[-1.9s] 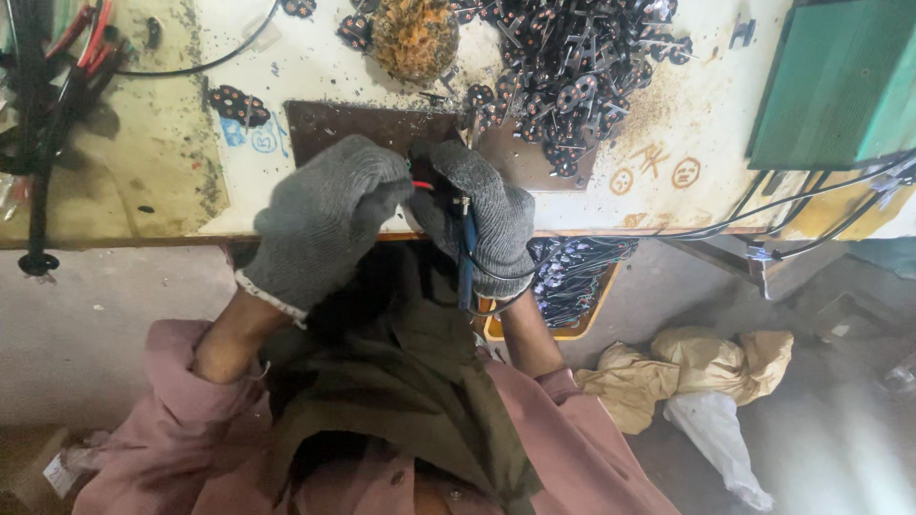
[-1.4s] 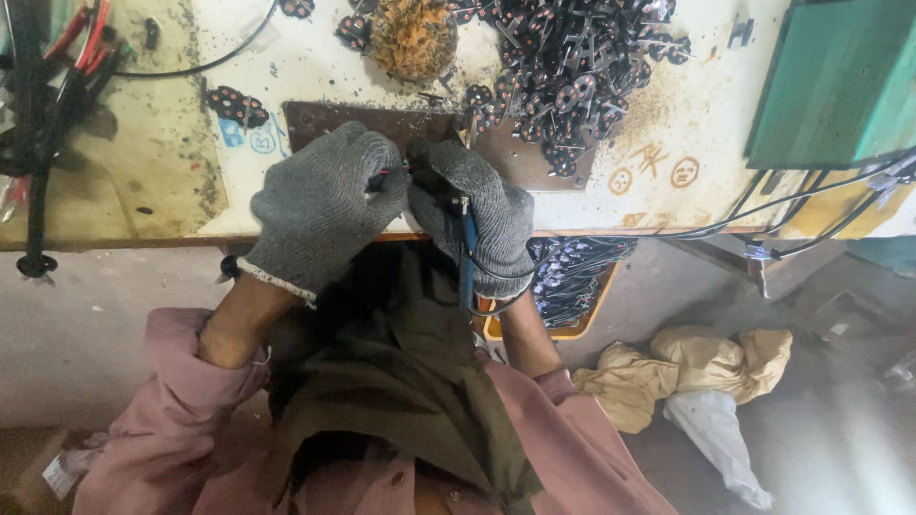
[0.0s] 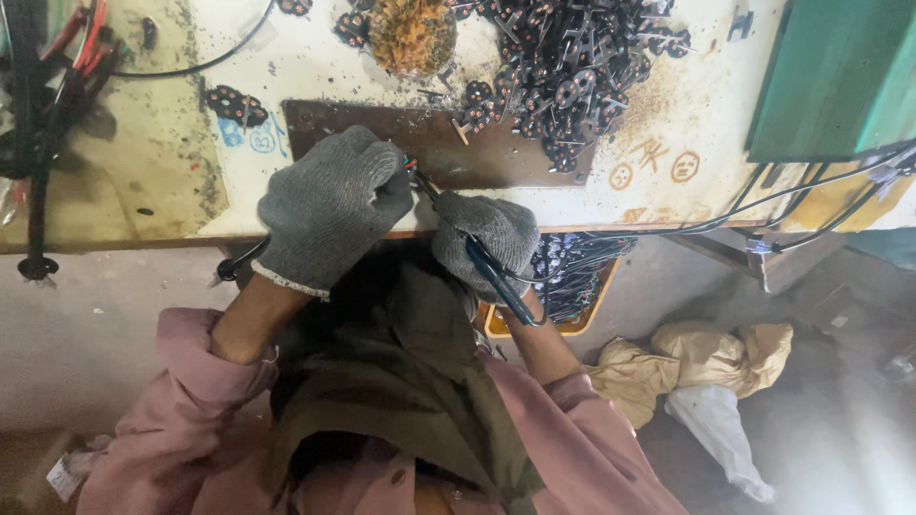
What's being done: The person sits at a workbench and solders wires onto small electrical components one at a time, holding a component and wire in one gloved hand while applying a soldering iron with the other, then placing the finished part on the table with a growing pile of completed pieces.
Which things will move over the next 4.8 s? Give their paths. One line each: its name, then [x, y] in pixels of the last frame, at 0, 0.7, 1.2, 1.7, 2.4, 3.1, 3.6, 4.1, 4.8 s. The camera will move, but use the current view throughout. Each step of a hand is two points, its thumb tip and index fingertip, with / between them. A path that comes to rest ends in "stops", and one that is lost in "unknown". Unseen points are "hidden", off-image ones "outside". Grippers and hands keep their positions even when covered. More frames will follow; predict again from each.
blue-handled soldering iron: [474, 250] [475, 253] [477, 251] [503, 248] [495, 200] [489, 178] [514, 200] [513, 203] [501, 203]
black cable with colored wires and attached disc: [396, 173] [401, 174] [405, 173] [408, 175] [362, 160] [370, 148] [377, 155] [396, 218] [377, 161]
left hand: [395, 171]/[390, 175] [400, 181]/[393, 177] [398, 178]/[391, 177] [400, 175]/[393, 180] [360, 168]/[355, 167] [367, 152]/[359, 150] [370, 159]/[364, 154] [389, 250]/[387, 227] [377, 168]/[370, 162]
right hand: [440, 239]/[445, 204] [448, 242]/[453, 220] [446, 248]/[453, 216] [467, 215]/[465, 209] [473, 128]/[496, 108] [465, 118]/[484, 90] [479, 159]/[494, 134] [484, 173]/[498, 154] [477, 153]/[491, 135]

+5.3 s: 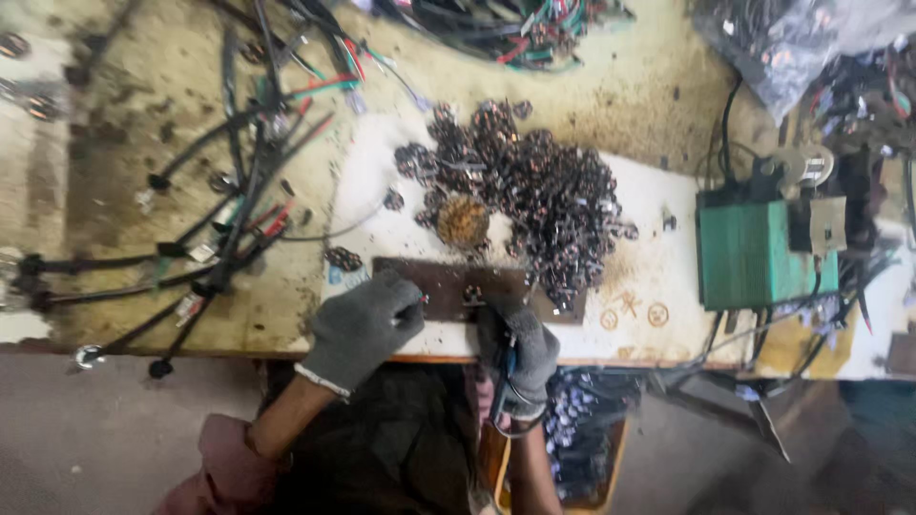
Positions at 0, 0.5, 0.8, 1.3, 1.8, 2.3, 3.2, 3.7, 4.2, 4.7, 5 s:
blue-handled soldering iron: [508, 358] [506, 362] [498, 317] [505, 348] [505, 354] [506, 354] [517, 341] [513, 344] stops
black cable with colored wires and attached disc: [418, 302] [416, 308] [417, 306] [426, 314] [393, 328] hidden hidden hidden hidden hidden hidden
black cable with red, green and white wires: [232, 250] [232, 250] [232, 250] [232, 250] [232, 250] [232, 250] [232, 250] [232, 250] [232, 250] [232, 228] [168, 247]
small black disc component with metal T tab: [474, 296] [472, 310] [474, 296] [478, 267] stops
left hand: [416, 304]/[408, 303] [412, 320]/[408, 312] [412, 319]/[407, 315] [420, 326]/[415, 323] [374, 341]/[392, 302] [387, 428]/[379, 428] [293, 377]/[296, 373] [373, 353]/[374, 347] [269, 308]/[249, 272] [242, 273]/[220, 237] [174, 268]/[194, 251]
right hand: [489, 313]/[499, 306] [483, 328]/[495, 310] [469, 281]/[489, 263] [500, 321]/[496, 316] [483, 315]/[496, 292] [480, 313]/[485, 301] [490, 293]/[495, 270] [487, 302]/[492, 287] [488, 306]/[498, 289] [487, 305]/[489, 287] [496, 317]/[485, 306]

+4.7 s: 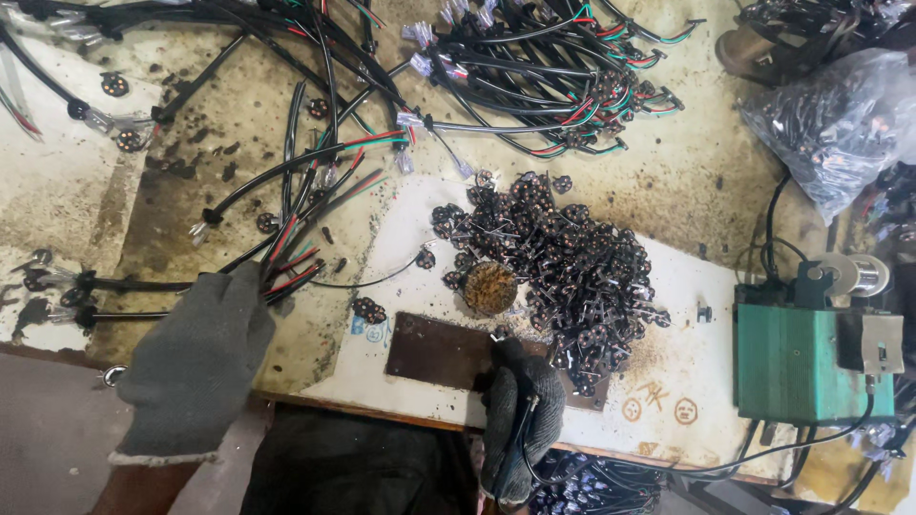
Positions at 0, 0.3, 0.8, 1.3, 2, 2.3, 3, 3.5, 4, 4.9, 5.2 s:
blue-handled soldering iron: [527, 418] [527, 426] [528, 448] [544, 435] [504, 441] [496, 419] [498, 437] [503, 438] [490, 447] [507, 436] [502, 437]
black cable with red, green and white wires: [268, 267] [205, 281] [306, 318] [423, 412] [398, 377] [411, 387] [412, 372] [418, 399] [409, 393] [419, 412] [409, 402]
left hand: [269, 309]/[255, 272] [207, 298]/[229, 283] [334, 340]/[366, 340] [414, 431]/[422, 424] [409, 378]/[408, 370] [413, 397]/[416, 379] [418, 383]/[420, 368] [426, 403]/[426, 398] [424, 396]/[423, 391] [442, 412]/[444, 410] [427, 405]/[423, 399]
right hand: [503, 372]/[507, 353] [512, 388]/[501, 374] [494, 389]/[493, 369] [514, 380]/[525, 373] [475, 399]/[490, 387] [438, 395]/[453, 373] [443, 398]/[464, 383] [447, 408]/[457, 389] [476, 432]/[479, 397] [508, 414]/[499, 399] [446, 420]/[490, 388]

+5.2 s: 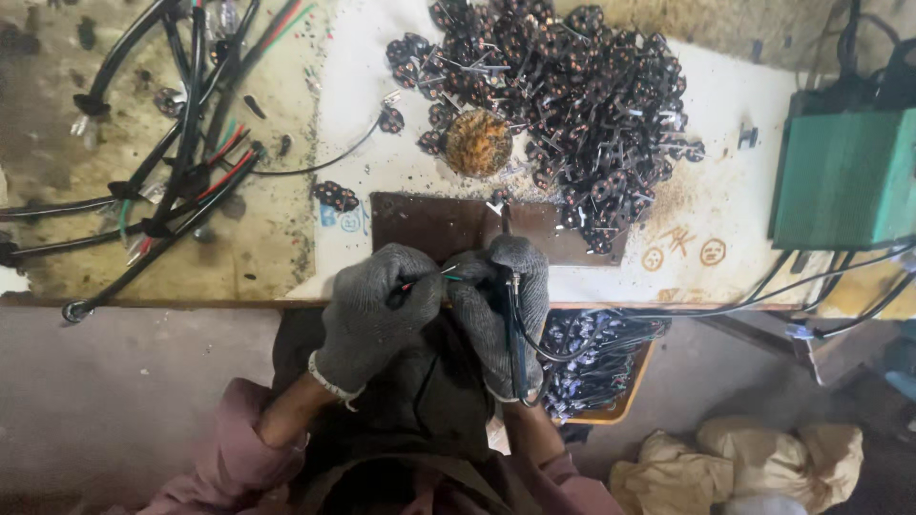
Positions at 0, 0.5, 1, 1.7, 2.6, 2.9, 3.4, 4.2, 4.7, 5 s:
blue-handled soldering iron: [514, 303] [531, 303] [512, 277] [503, 287] [508, 335] [513, 337] [518, 336] [509, 340] [585, 339] [557, 337]
black cable with red, green and white wires: [408, 288] [420, 293] [410, 188] [414, 254] [438, 265] [442, 265] [443, 266] [444, 272] [442, 246] [432, 243]
small black disc component with metal T tab: [497, 205] [497, 205] [488, 220] [456, 236] [459, 235] [459, 235] [459, 235] [460, 239] [453, 234] [442, 232]
left hand: [432, 282]/[427, 278] [446, 292]/[442, 283] [445, 178]/[431, 165] [430, 251]/[422, 245] [449, 255]/[442, 243] [450, 262]/[446, 246] [448, 264]/[447, 242] [449, 270]/[445, 243] [448, 254]/[435, 252] [438, 256]/[431, 242]
right hand: [454, 295]/[496, 257] [469, 289]/[503, 262] [481, 237]/[501, 217] [461, 263]/[478, 236] [478, 326]/[484, 302] [482, 321]/[490, 296] [488, 322]/[493, 297] [482, 330]/[491, 302] [542, 290]/[542, 292] [523, 287]/[514, 271]

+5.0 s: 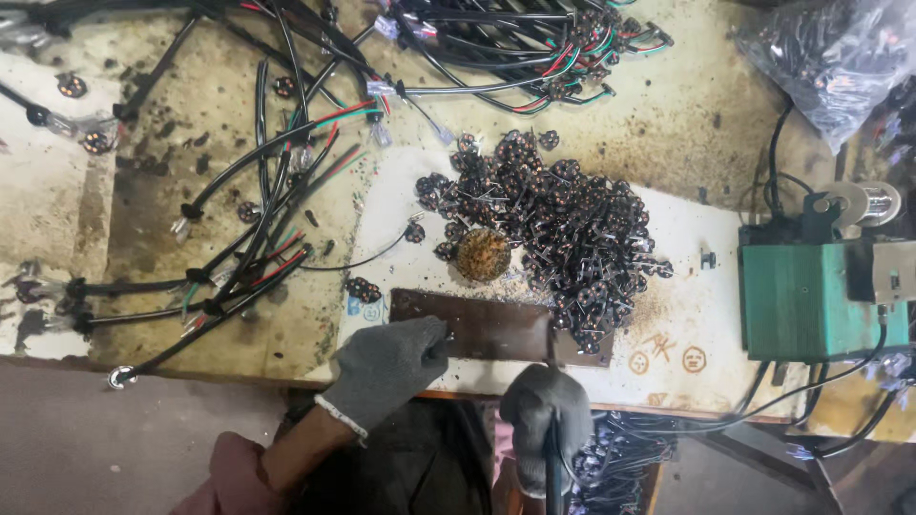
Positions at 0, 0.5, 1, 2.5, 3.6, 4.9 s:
blue-handled soldering iron: [552, 436] [523, 403] [493, 399] [498, 426] [517, 403] [524, 408]
black cable with red, green and white wires: [438, 340] [446, 351] [439, 374] [426, 366] [428, 362] [411, 331]
small black disc component with metal T tab: [448, 329] [458, 336] hidden [446, 354] [451, 329] [434, 291]
left hand: [443, 352]/[437, 340] [450, 354]/[440, 350] [449, 375]/[434, 365] [429, 372]/[428, 378] [445, 368]/[441, 359] [426, 338]/[421, 328]
right hand: [519, 383]/[512, 369] [501, 396]/[502, 392] [480, 369]/[487, 347] [459, 380]/[459, 363] [460, 374]/[470, 362] [480, 357]/[499, 352]

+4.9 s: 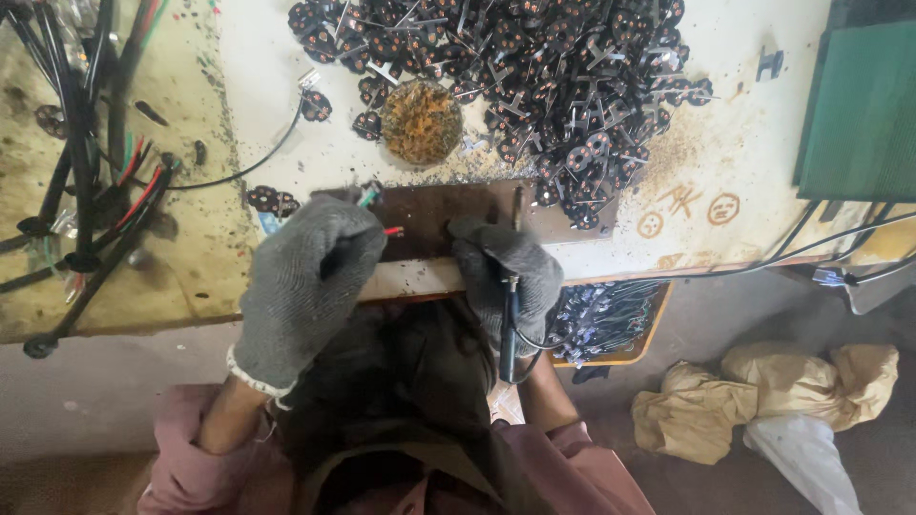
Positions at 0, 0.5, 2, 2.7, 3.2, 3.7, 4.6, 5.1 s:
blue-handled soldering iron: [511, 293] [484, 285] [493, 317] [502, 311] [489, 326] [491, 325] [542, 335] [540, 232]
black cable with red, green and white wires: [358, 236] [408, 260] [415, 247] [415, 248] [418, 253] [416, 255] [391, 237] [404, 231]
left hand: [380, 239]/[370, 230] [413, 257]/[417, 240] [417, 246]/[410, 229] [420, 238]/[409, 232] [418, 241]/[414, 227] [423, 247]/[422, 225] [394, 239]/[391, 232] [401, 237]/[392, 233]
right hand: [457, 241]/[477, 235] [442, 253]/[449, 225] [467, 294]/[470, 273] [485, 277]/[492, 257] [472, 297]/[469, 274] [462, 300]/[461, 280] [510, 275]/[505, 256] [516, 156]/[558, 138]

